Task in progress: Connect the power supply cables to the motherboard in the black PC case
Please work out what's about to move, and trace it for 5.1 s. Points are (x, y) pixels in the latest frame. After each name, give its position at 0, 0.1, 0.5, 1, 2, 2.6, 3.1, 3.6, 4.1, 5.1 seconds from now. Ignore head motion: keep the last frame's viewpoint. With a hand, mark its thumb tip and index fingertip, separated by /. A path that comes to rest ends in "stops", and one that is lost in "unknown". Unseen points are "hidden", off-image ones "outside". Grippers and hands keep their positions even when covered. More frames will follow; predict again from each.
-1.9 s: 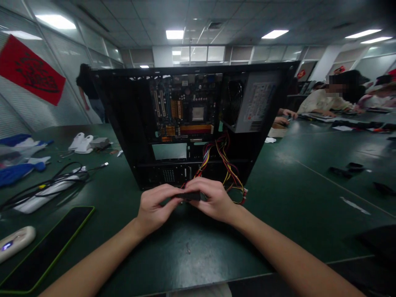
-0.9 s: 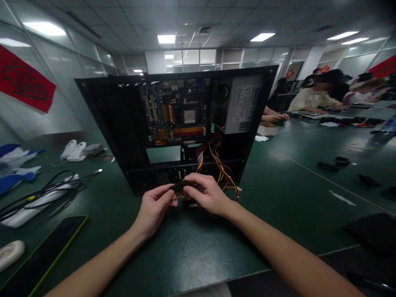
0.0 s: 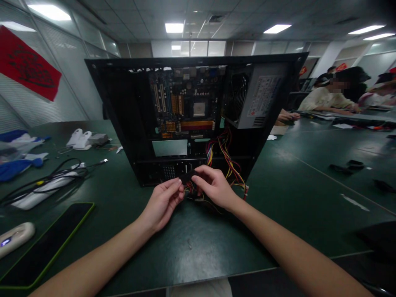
small flat black drive: (188, 177) (187, 176) (189, 175) (188, 178) (194, 191) (212, 178) (220, 162) (241, 151) (199, 145) (204, 146)
red SATA cable: hidden hidden hidden hidden (164, 187) (187, 172) (197, 170) (212, 162) hidden hidden
left hand: (184, 182)/(181, 187) (185, 182)/(182, 187) (186, 182)/(185, 186) (186, 181)/(187, 185) (197, 195)/(195, 196) (181, 165)/(184, 167) (196, 135)/(194, 144) (199, 134)/(198, 140) (194, 139)/(194, 144) (191, 142)/(192, 145)
right hand: (191, 178)/(192, 178) (191, 177)/(192, 178) (193, 176)/(193, 178) (192, 182)/(190, 179) (185, 197)/(186, 189) (202, 181)/(201, 172) (212, 167)/(214, 155) (230, 156)/(234, 144) (198, 148)/(200, 144) (202, 151)/(205, 150)

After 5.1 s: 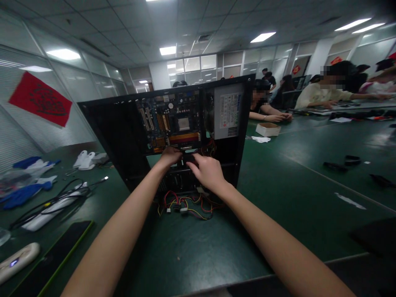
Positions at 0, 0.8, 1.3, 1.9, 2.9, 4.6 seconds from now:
right hand: (188, 163)/(192, 162) (189, 163)/(192, 162) (188, 163)/(192, 162) (188, 164)/(192, 163) (188, 150)/(186, 152) (185, 143)/(186, 144)

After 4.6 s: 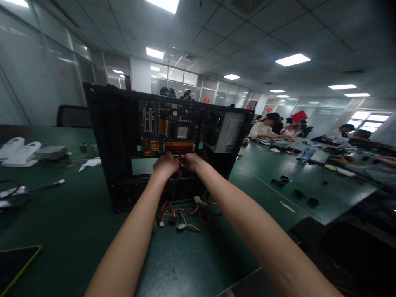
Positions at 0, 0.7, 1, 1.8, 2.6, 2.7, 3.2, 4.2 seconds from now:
multicolored power supply cable bundle: (187, 214) (187, 214) (187, 214) (215, 209) (191, 215) (183, 203) (172, 154) (180, 166)
black PC case: (174, 146) (174, 146) (174, 146) (174, 146) (174, 146) (174, 146) (174, 146) (177, 154)
left hand: (178, 161)/(175, 163) (168, 155)/(169, 161) (173, 158)/(171, 163) (192, 230)/(198, 215) (190, 261)/(175, 213) (185, 233)/(181, 203) (150, 156)/(151, 149) (174, 215)/(174, 190)
right hand: (178, 150)/(177, 152) (191, 162)/(191, 168) (191, 161)/(191, 166) (229, 187)/(224, 197) (189, 212)/(183, 204) (181, 202)/(175, 198) (148, 139)/(147, 143) unknown

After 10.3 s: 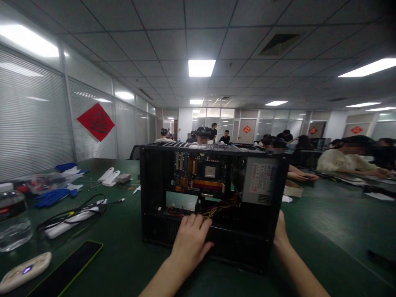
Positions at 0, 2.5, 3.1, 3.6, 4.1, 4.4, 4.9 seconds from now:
multicolored power supply cable bundle: (210, 210) (208, 204) stops
black PC case: (206, 199) (202, 192) stops
left hand: (210, 244)/(211, 223) (199, 207)/(201, 205) (198, 205)/(201, 203) (196, 202)/(203, 200) (204, 201)/(201, 207) (204, 201)/(201, 205) (202, 193)/(202, 200)
right hand: (264, 199)/(257, 205) (208, 212)/(207, 206) (214, 220)/(219, 216) (202, 217)/(194, 211) (205, 222)/(201, 216) stops

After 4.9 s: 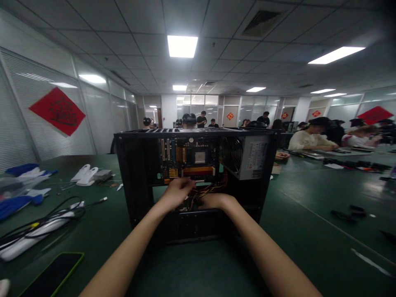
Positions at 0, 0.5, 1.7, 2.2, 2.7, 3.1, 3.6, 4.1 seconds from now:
multicolored power supply cable bundle: (200, 191) (199, 192) (203, 194) (203, 193) (201, 193) (201, 192) (198, 191) (188, 192)
left hand: (194, 183)/(195, 189) (192, 182)/(193, 182) (200, 200)/(207, 199) (196, 203)/(203, 204) (195, 193)/(198, 193) (196, 192)/(198, 196) (193, 190)/(194, 195) (191, 192)/(192, 196)

